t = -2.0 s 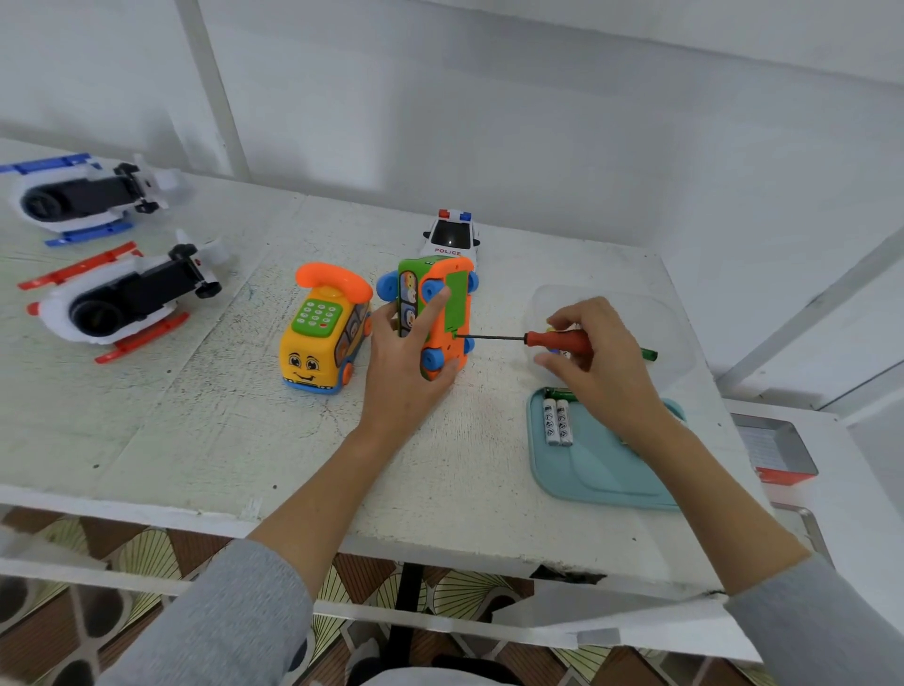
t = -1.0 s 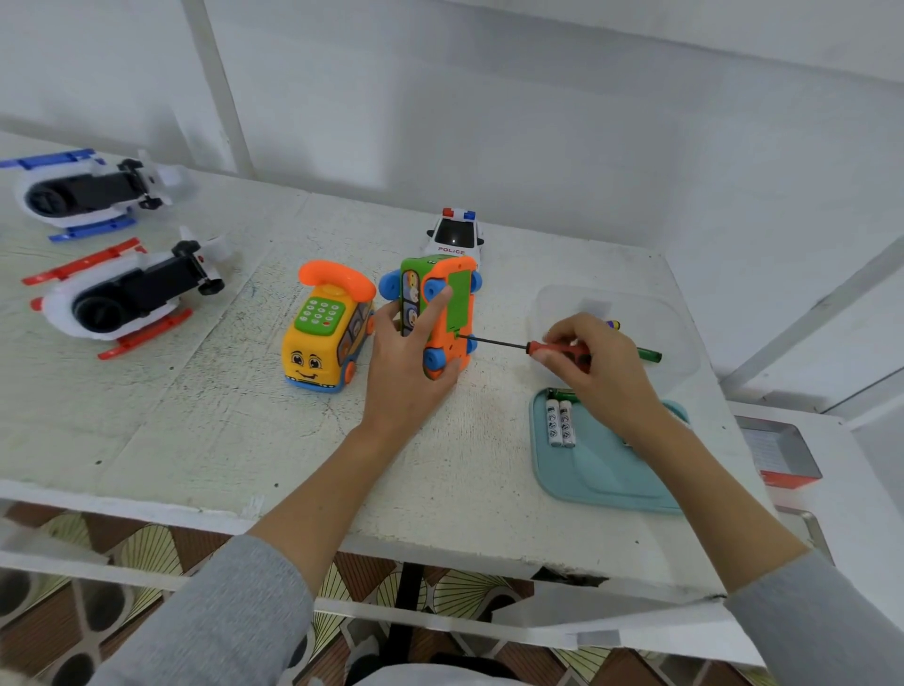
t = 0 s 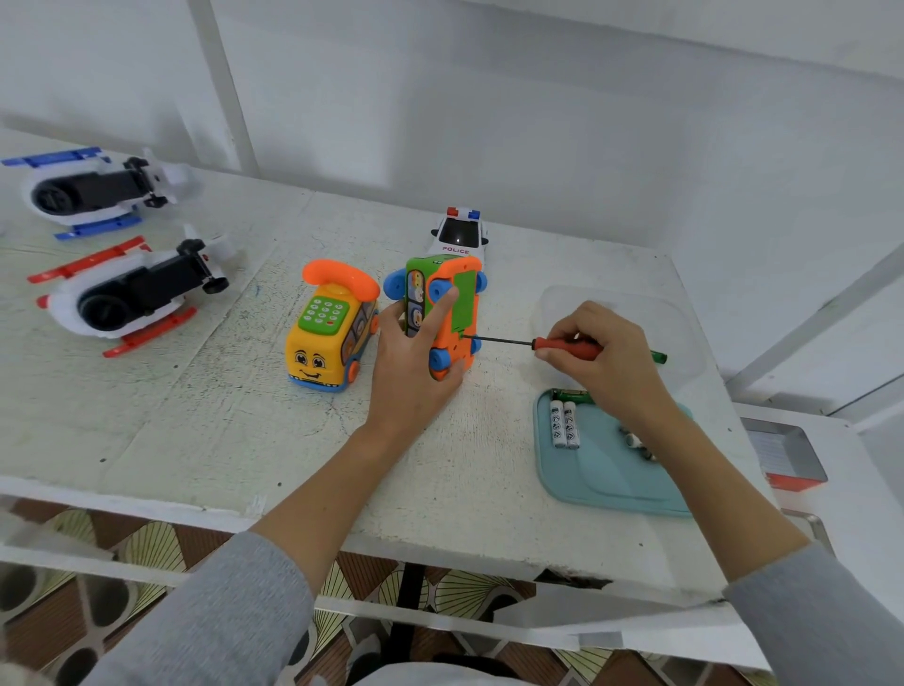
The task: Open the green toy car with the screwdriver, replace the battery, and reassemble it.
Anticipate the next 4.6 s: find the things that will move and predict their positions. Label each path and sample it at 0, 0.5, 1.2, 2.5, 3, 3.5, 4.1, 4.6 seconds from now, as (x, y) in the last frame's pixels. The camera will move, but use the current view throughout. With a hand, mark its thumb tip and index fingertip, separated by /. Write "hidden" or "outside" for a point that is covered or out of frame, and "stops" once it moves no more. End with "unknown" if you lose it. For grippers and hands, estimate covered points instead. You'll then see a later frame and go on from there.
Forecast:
green and orange toy phone car: (442, 311) (440, 310) (448, 313) (479, 317) (446, 159) (92, 5) (100, 58) (172, 112)
red-handled screwdriver: (540, 345) (539, 345) (545, 348) (482, 446) stops
left hand: (461, 356)/(445, 286) (460, 354)/(444, 285) (462, 356)/(449, 287) (468, 355)/(444, 282) (435, 237)/(344, 132) (286, 170)/(220, 85) (243, 180)/(219, 97) (254, 195)/(256, 153)
right hand: (538, 350)/(551, 344) (531, 346)/(543, 345) (540, 345)/(549, 350) (489, 440)/(477, 416) (458, 158)/(472, 89) (266, 50)/(272, 12) (237, 106)/(266, 72) (273, 158)/(293, 127)

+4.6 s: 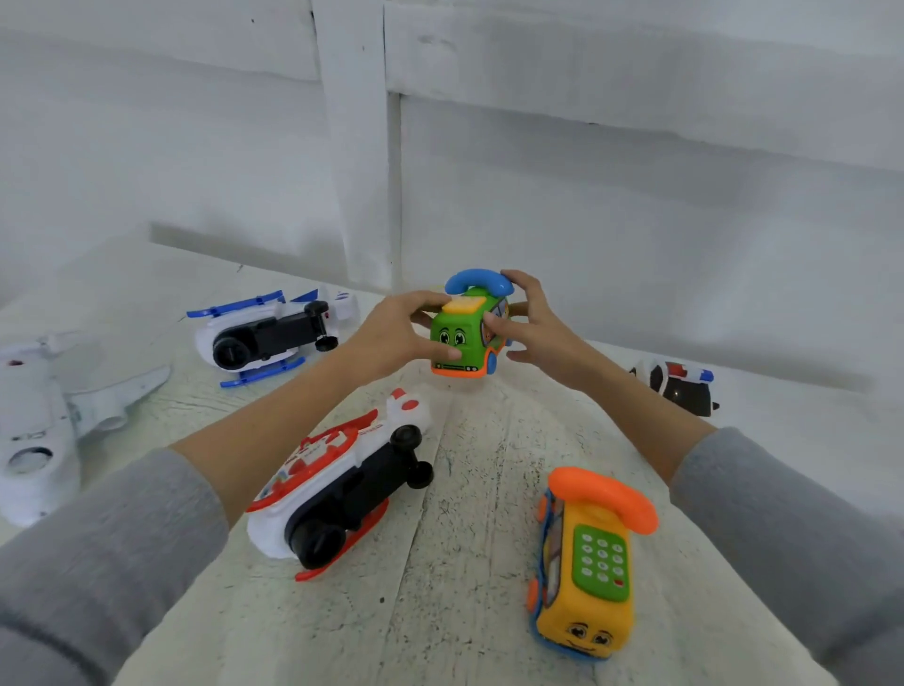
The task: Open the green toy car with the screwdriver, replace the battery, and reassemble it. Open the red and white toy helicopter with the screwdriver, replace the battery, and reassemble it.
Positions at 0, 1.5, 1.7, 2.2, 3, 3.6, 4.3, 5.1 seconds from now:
green and orange toy phone car: (469, 327) (478, 371) stops
red and white toy helicopter: (346, 488) (346, 488) (346, 488) (338, 499) (307, 426) (508, 396) outside outside
left hand: (455, 354)/(452, 301) (435, 361)/(430, 331) (395, 347)/(397, 325) (314, 508)/(311, 441) (274, 380)/(230, 307) (505, 297)/(464, 215) outside outside
right hand: (482, 314)/(497, 274) (483, 360)/(506, 294) (464, 366)/(475, 292) (368, 500)/(326, 440) (326, 454)/(345, 383) (520, 424)/(535, 306) outside outside

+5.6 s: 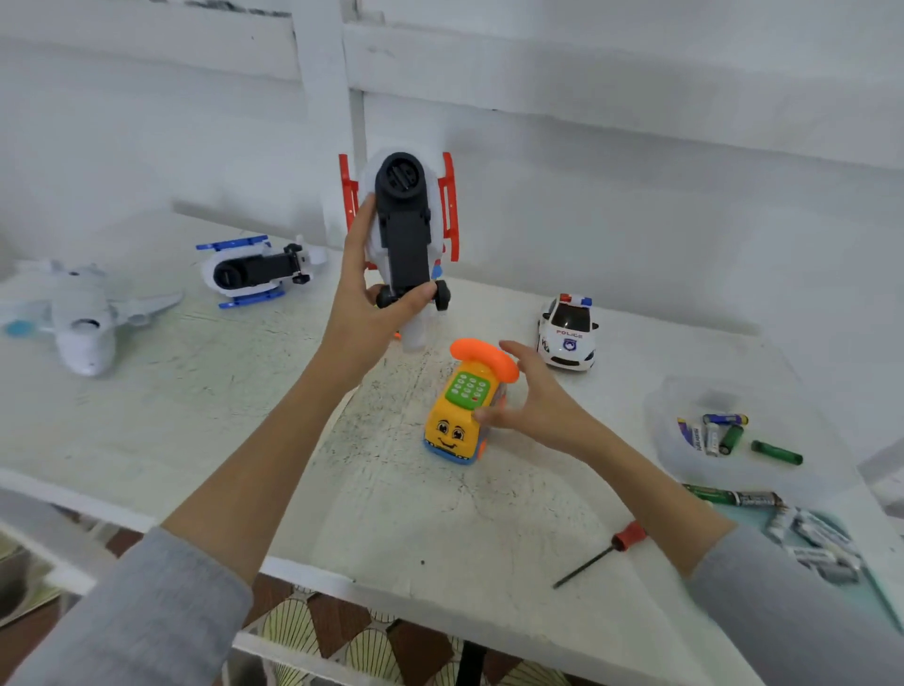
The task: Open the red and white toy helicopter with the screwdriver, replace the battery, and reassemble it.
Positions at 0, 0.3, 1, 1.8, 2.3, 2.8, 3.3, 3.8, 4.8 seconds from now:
red-handled screwdriver: (617, 543) (617, 543) (617, 543) (620, 538) (722, 401) (713, 402) (717, 390) stops
red and white toy helicopter: (404, 233) (387, 243) (513, 237) (617, 331) (598, 335) stops
left hand: (430, 288)/(380, 202) (410, 293)/(362, 211) (545, 309)/(499, 203) (651, 396)/(619, 297) (620, 397)/(601, 305) (634, 395)/(606, 302) (626, 395)/(609, 312) (630, 393)/(597, 307) (628, 393)/(600, 305)
right hand: (471, 411)/(495, 344) (463, 420)/(477, 348) (582, 404)/(585, 355) (639, 533)/(626, 511) (740, 411)/(729, 392) (732, 405)/(712, 393) (707, 346)/(742, 398) (705, 357)/(729, 391) (705, 366)/(718, 371)

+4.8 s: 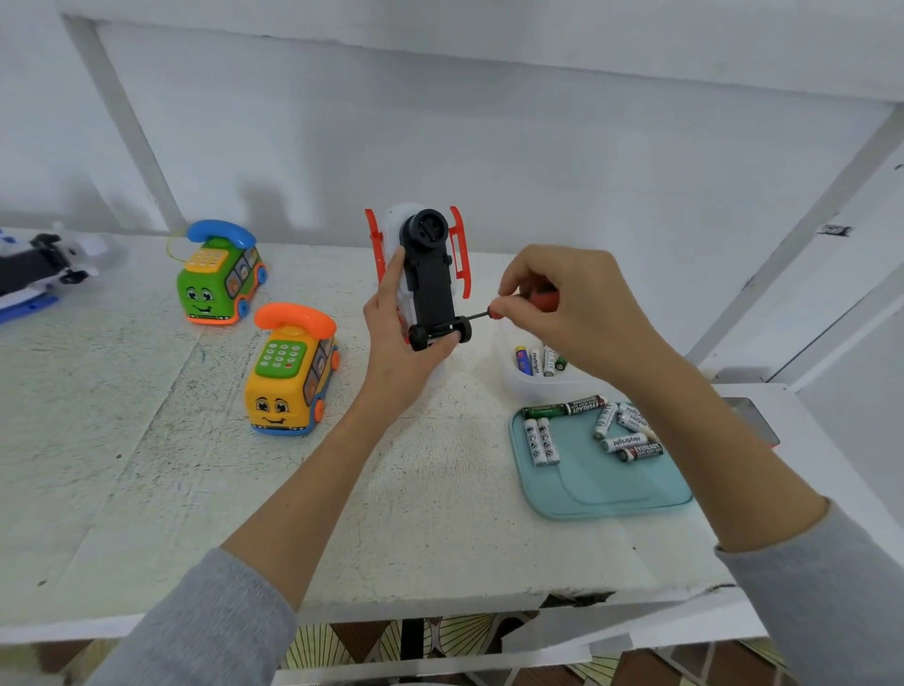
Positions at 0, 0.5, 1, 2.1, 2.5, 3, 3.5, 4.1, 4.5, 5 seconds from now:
red-handled screwdriver: (496, 311) (493, 315) (484, 314) (502, 332) (515, 336) (506, 340) (486, 361) (495, 334) (488, 297) (493, 295)
red and white toy helicopter: (427, 281) (424, 281) (424, 282) (420, 279) (414, 282) (415, 284) (408, 279) (410, 280) (406, 276) (425, 278)
left hand: (451, 334)/(404, 249) (451, 335)/(401, 249) (450, 334)/(399, 251) (443, 329)/(394, 252) (432, 327)/(392, 252) (436, 328)/(401, 250) (427, 328)/(389, 251) (430, 319)/(390, 251) (423, 313)/(397, 249) (437, 316)/(415, 246)
right hand: (492, 294)/(506, 297) (488, 293)/(512, 306) (487, 292)/(484, 296) (501, 326)/(485, 321) (524, 327)/(500, 331) (513, 334)/(493, 338) (497, 369)/(490, 370) (508, 348)/(500, 340) (501, 312)/(494, 311) (501, 302)/(493, 303)

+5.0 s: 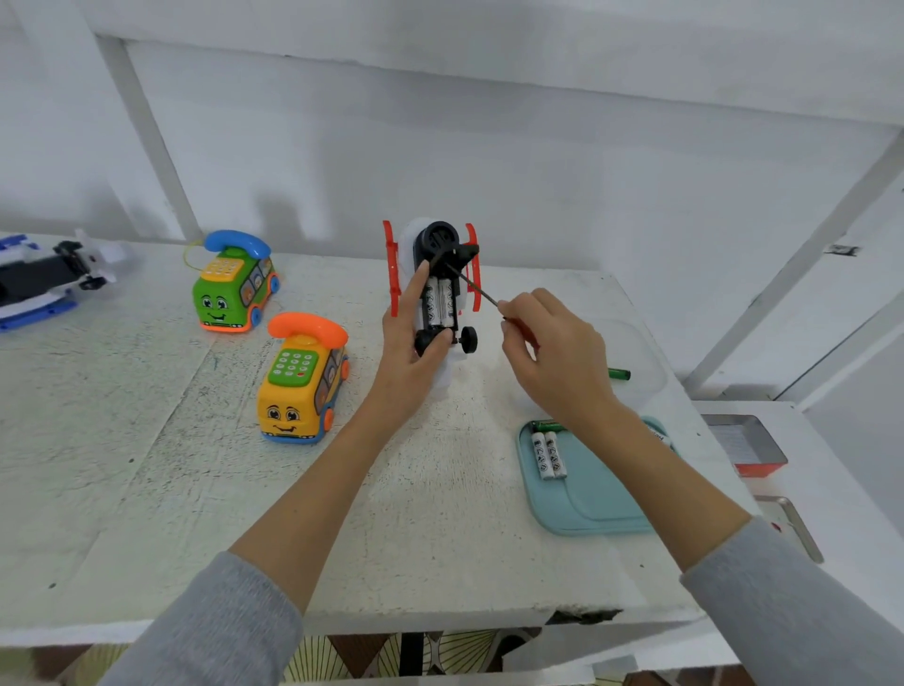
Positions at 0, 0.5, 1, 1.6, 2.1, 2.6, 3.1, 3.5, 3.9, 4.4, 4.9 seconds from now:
red-handled screwdriver: (504, 310) (557, 305) (632, 348) (649, 350) (647, 351) (671, 275) (665, 283) (649, 302) (558, 344) (346, 411) (195, 436)
red and white toy helicopter: (436, 291) (482, 285) (570, 248) (604, 257) (602, 252) (590, 250) (594, 253) (574, 254) (516, 230) (353, 190) (66, 207)
white AA battery: (446, 303) (489, 305) (579, 271) (614, 275) (608, 268) (591, 268) (561, 326) (398, 565) (398, 565) (398, 565) (324, 491)
white AA battery: (434, 304) (477, 306) (564, 267) (596, 271) (593, 265) (580, 264) hidden hidden hidden hidden (63, 229)
left hand: (447, 328)/(427, 260) (487, 333)/(484, 264) (556, 293)/(580, 220) (596, 298)/(611, 225) (584, 288)/(609, 215) (565, 282)/(608, 222) (562, 281)/(613, 227) (548, 285)/(587, 233) (493, 276)/(516, 215) (339, 255)/(357, 170) (65, 273)/(62, 177)
right hand: (512, 317)/(503, 317) (566, 318)/(557, 315) (642, 348)/(629, 343) (657, 353)/(649, 356) (652, 355)/(643, 355) (683, 270)/(672, 257) (678, 284)/(662, 279) (663, 302)/(649, 297) (562, 350)/(555, 342) (337, 428)/(342, 428) (194, 450)/(172, 428)

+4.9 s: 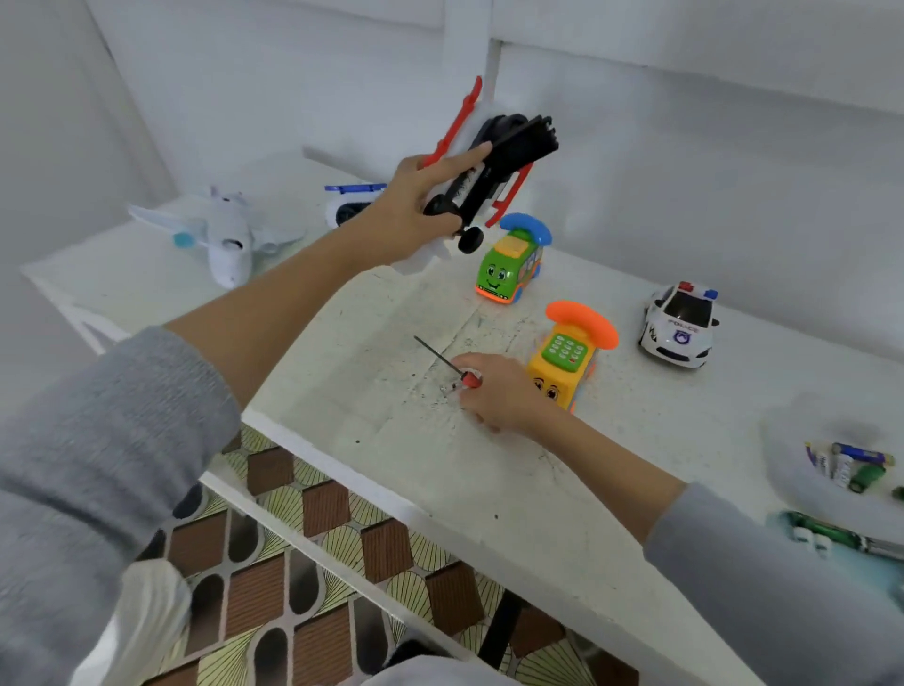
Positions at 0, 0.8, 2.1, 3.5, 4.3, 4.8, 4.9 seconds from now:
red-handled screwdriver: (466, 376) (535, 317) outside outside outside outside outside
red and white toy helicopter: (473, 173) (543, 150) outside outside outside outside outside
white AA battery: (567, 472) (509, 325) outside stops
white AA battery: (463, 188) (529, 161) outside outside outside outside outside
left hand: (451, 221)/(480, 149) (515, 195)/(554, 111) outside outside outside outside outside
right hand: (466, 388)/(450, 362) (509, 327)/(530, 338) outside outside outside outside outside

